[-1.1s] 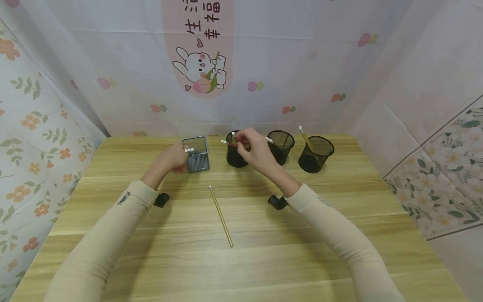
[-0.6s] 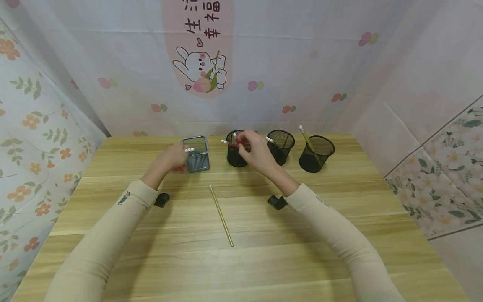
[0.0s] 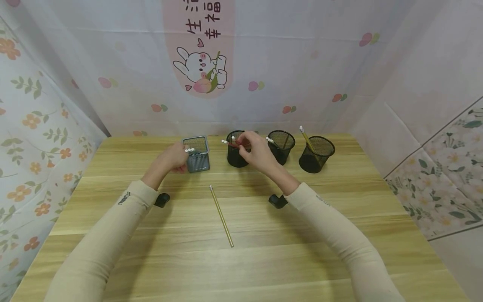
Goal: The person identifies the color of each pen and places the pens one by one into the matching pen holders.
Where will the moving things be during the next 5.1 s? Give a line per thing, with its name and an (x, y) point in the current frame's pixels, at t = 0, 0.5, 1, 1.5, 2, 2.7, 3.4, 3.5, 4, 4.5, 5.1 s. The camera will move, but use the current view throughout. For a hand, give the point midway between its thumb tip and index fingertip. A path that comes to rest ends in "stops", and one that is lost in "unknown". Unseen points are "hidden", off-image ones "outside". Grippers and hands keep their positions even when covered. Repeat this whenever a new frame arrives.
yellow pencil with white eraser: (221, 216) (221, 216) (221, 216) (221, 216) (221, 216) (221, 216) (223, 215) (225, 214) (228, 215) (230, 215) (244, 204)
right hand: (241, 145) (247, 145) (248, 151) (241, 163) (233, 173) (225, 190) (221, 203) (221, 204) (224, 206) (225, 205) (237, 195)

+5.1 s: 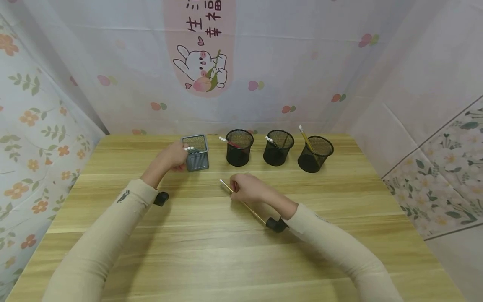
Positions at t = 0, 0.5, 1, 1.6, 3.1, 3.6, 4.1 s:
yellow pencil with white eraser: (243, 203) (254, 189) (268, 174) (281, 162) (319, 122) (314, 133) (310, 144)
right hand: (237, 194) (250, 181) (267, 169) (281, 161) (321, 112) (317, 126) (312, 141)

